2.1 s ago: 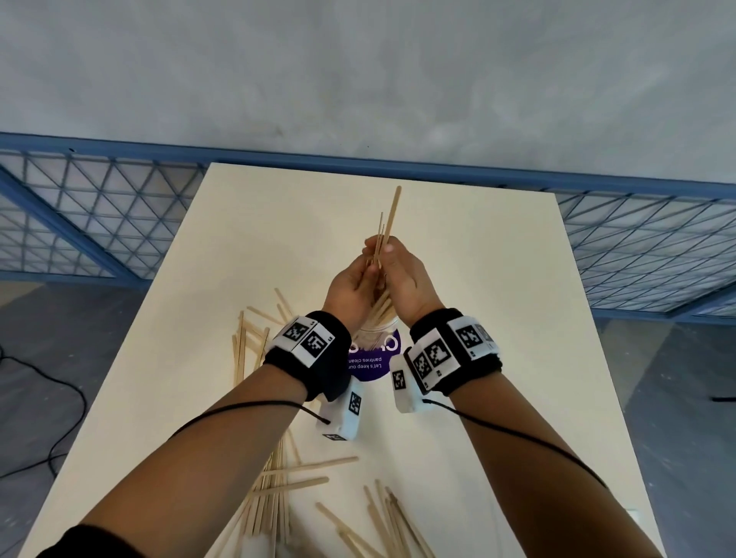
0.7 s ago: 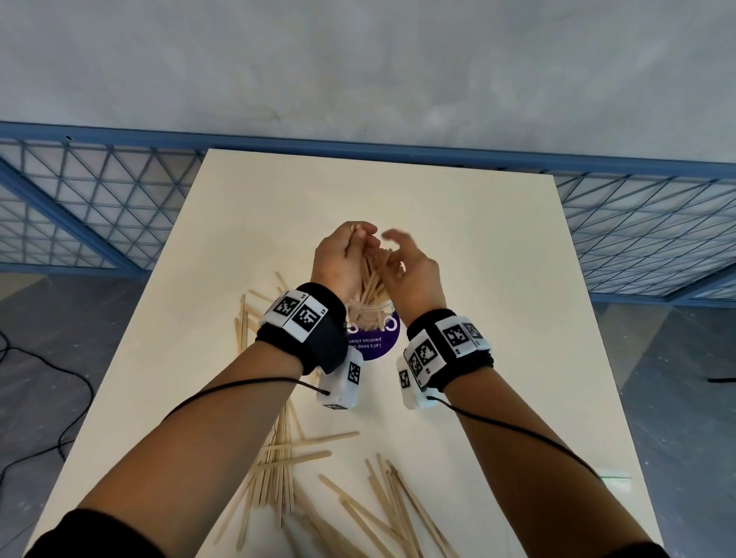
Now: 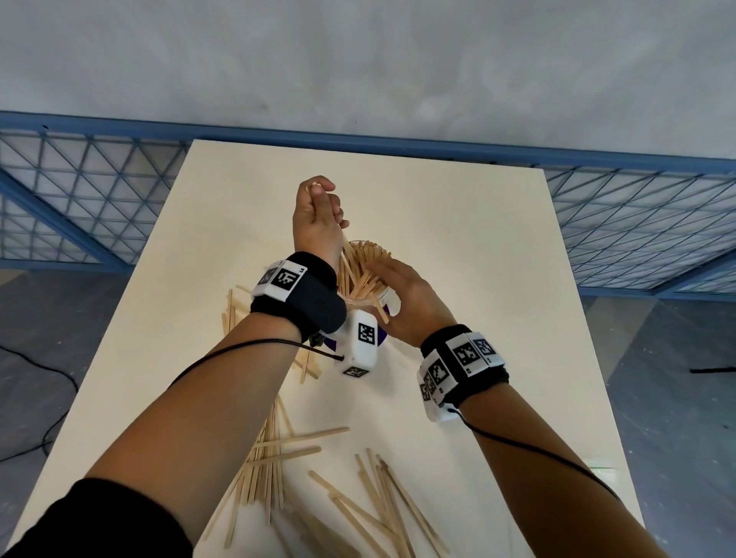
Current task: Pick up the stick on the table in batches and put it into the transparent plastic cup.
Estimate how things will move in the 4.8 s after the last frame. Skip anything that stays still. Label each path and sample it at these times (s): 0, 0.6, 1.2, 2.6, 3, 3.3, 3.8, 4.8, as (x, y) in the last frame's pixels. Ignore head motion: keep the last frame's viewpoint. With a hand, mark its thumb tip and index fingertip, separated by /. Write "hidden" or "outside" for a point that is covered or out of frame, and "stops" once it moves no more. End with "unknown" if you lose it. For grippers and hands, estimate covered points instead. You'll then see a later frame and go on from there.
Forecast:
bunch of wooden sticks: (316, 527) (316, 527) (316, 527) outside (348, 542) (341, 539) (332, 532) (371, 382)
bunch of wooden sticks: (385, 504) (385, 504) (385, 504) (388, 530) (391, 521) (390, 526) (389, 522) (482, 347)
left hand: (313, 189)/(335, 191) (361, 246)/(365, 251) (363, 269)/(363, 270) (328, 533)/(351, 499) (339, 500)/(350, 484) (321, 554)/(325, 533) (343, 512)/(352, 486) (351, 380)/(354, 375)
right hand: (376, 307)/(369, 268) (372, 256)/(377, 255) (378, 260)/(373, 253) (406, 511)/(411, 493) (403, 503)/(414, 487) (409, 498)/(410, 485) (410, 491)/(407, 471) (463, 346)/(454, 344)

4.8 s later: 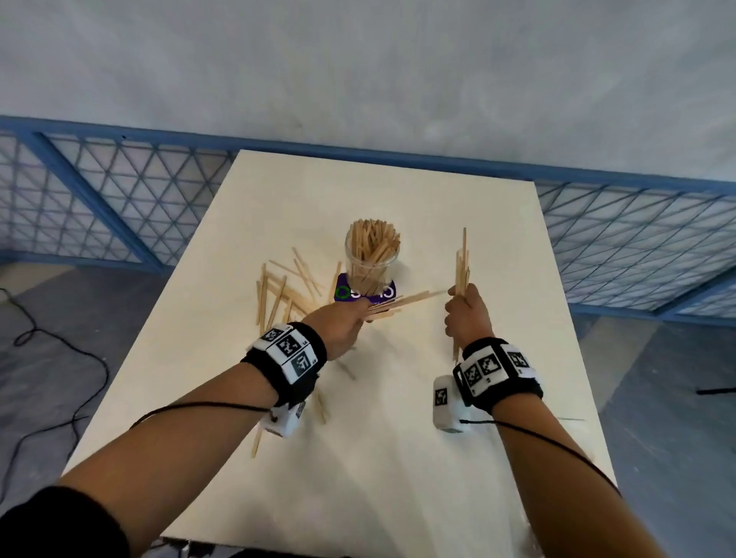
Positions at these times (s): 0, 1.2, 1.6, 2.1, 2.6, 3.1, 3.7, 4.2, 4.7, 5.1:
bunch of wooden sticks: (377, 308) (368, 227) (371, 241) hidden hidden hidden hidden hidden hidden hidden
bunch of wooden sticks: (462, 282) (388, 213) (378, 234) hidden hidden hidden hidden hidden hidden hidden
bunch of wooden sticks: (280, 380) (280, 380) (280, 380) (280, 380) (280, 380) (280, 380) (280, 380) (285, 353) (294, 346) (303, 335)
bunch of wooden sticks: hidden (336, 348) (336, 348) (336, 348) (336, 348) (336, 348) (336, 348) (314, 346) (324, 352) (338, 347)
left hand: (362, 319)/(364, 319) (372, 218)/(378, 206) (378, 238)/(385, 245) (364, 246)/(365, 243) (374, 243)/(378, 247) (377, 227)/(379, 229) (319, 259)/(315, 245) (298, 399)/(273, 361) (300, 387)/(284, 355) (308, 359)/(298, 343)
right hand: (454, 304)/(446, 298) (380, 222)/(380, 211) (387, 221)/(377, 224) (377, 242)/(389, 215) (370, 237)/(376, 223) (380, 243)/(375, 229) (384, 237)/(389, 224) (306, 376)/(317, 334) (317, 382)/(338, 353) (337, 369)/(353, 345)

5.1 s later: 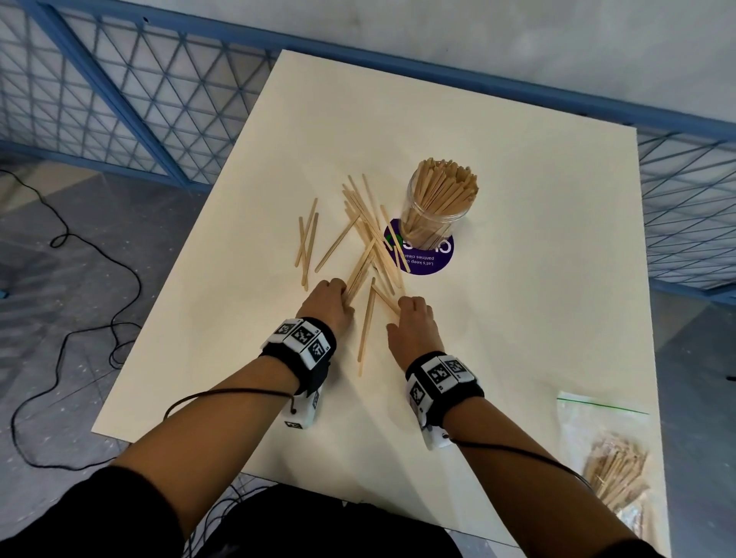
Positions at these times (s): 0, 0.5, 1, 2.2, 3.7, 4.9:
bunch of wooden sticks: (352, 285) (353, 278) (360, 270) (362, 261) (337, 288) (373, 317)
bunch of wooden sticks: (388, 303) (392, 298) (395, 298) (397, 295) (418, 301) (427, 290)
left hand: (354, 310)/(342, 291) (348, 297)/(340, 293) (351, 296)/(343, 292) (356, 288)/(344, 279) (337, 300)/(329, 298) (353, 331)/(350, 333)
right hand: (384, 325)/(401, 301) (391, 320)/(407, 302) (409, 321)/(409, 312) (392, 335)/(402, 328) (424, 312)/(428, 305) (424, 305)/(427, 305)

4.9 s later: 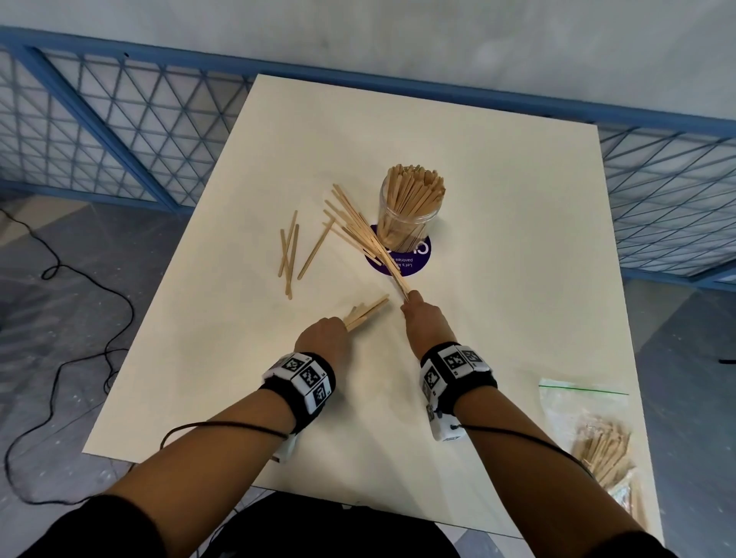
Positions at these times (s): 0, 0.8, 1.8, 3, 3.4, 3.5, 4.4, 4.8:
bunch of wooden sticks: (354, 319) (376, 174) (414, 168) hidden hidden hidden hidden hidden
bunch of wooden sticks: (405, 290) (445, 181) (461, 114) (424, 181) hidden hidden hidden hidden
left hand: (337, 335)/(335, 338) (380, 173)/(388, 192) (419, 115)/(427, 123) (422, 179)/(422, 159) (420, 178)/(412, 165) (416, 181)/(412, 158) (403, 174)/(411, 170) (406, 178)/(407, 178)
right hand: (404, 305)/(408, 305) (442, 192)/(425, 191) (442, 135)/(433, 135) (432, 183)/(436, 161) (405, 195)/(419, 171) (413, 189)/(428, 163) (407, 192)/(415, 168) (421, 193)/(419, 170)

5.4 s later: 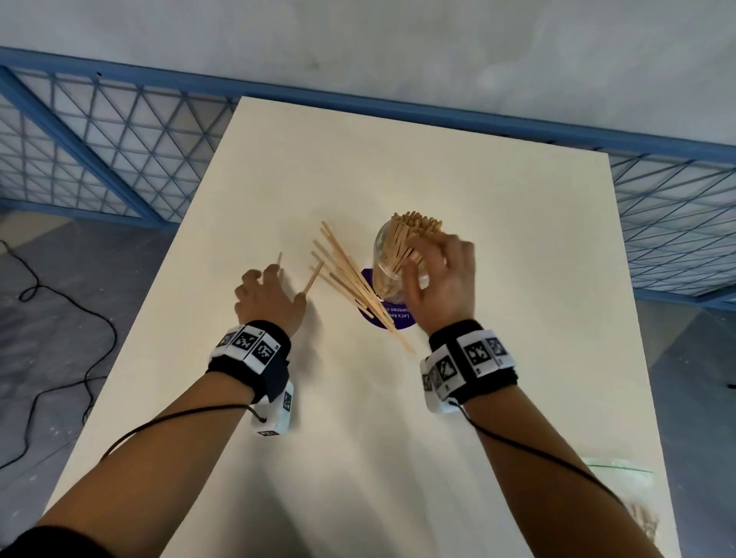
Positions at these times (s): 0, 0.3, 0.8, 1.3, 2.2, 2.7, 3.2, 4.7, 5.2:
small bunch of wooden sticks: (279, 285) (284, 290) (290, 290) (290, 281) (323, 272) (320, 297) (319, 299) (402, 156) (413, 145)
bunch of wooden sticks: (357, 282) (346, 278) (330, 284) (347, 320) (369, 349) (375, 359) (399, 370) (570, 55) (417, 228)
left hand: (301, 296)/(277, 274) (293, 310)/(280, 305) (287, 304)/(286, 309) (286, 303)/(285, 296) (333, 278)/(329, 274) (305, 297)/(310, 290) (328, 313)/(312, 303) (401, 170)/(420, 171) (422, 155)/(425, 143)
right hand: (412, 256)/(409, 241) (352, 323)/(348, 292) (358, 312)/(352, 291) (376, 334)/(376, 321) (392, 348)/(390, 333) (400, 367)/(394, 355) (412, 369)/(416, 367) (528, 121)/(503, 129) (419, 197)/(414, 196)

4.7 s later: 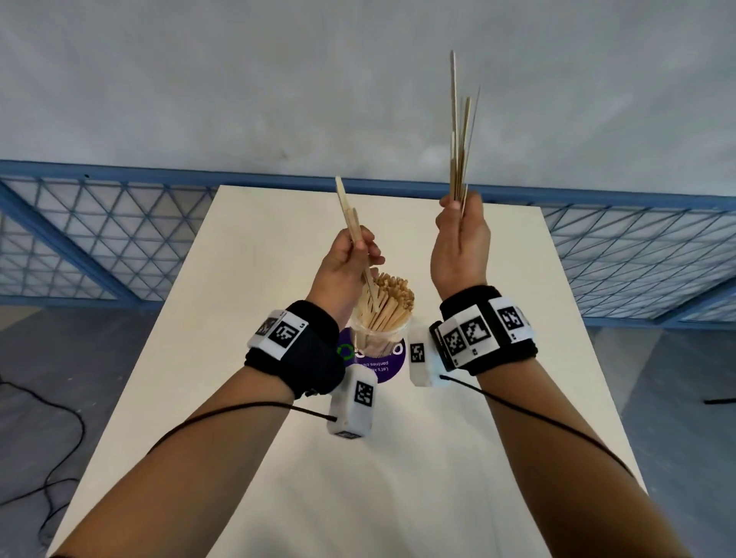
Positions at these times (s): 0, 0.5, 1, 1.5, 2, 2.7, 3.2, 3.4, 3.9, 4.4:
small bunch of wooden sticks: (358, 239) (365, 231) (332, 216) (377, 291) (370, 299) hidden hidden hidden hidden hidden
bunch of wooden sticks: (459, 173) (377, 299) (412, 275) (444, 263) (428, 256) hidden hidden hidden hidden hidden
left hand: (362, 244)/(376, 244) (378, 231)/(379, 221) (332, 214)/(340, 209) (379, 294)/(388, 290) (410, 316)/(412, 330) (371, 283)/(374, 263) (367, 290)/(371, 275) (362, 288)/(365, 278) (388, 299)/(395, 296) (364, 367)/(370, 353)
right hand: (454, 202)/(438, 207) (381, 263)/(377, 262) (406, 263)/(405, 270) (438, 255)/(427, 266) (419, 244)/(399, 254) (391, 299)/(392, 273) (365, 320)/(393, 276) (388, 306)/(394, 271) (392, 301)/(388, 274) (436, 383)/(430, 363)

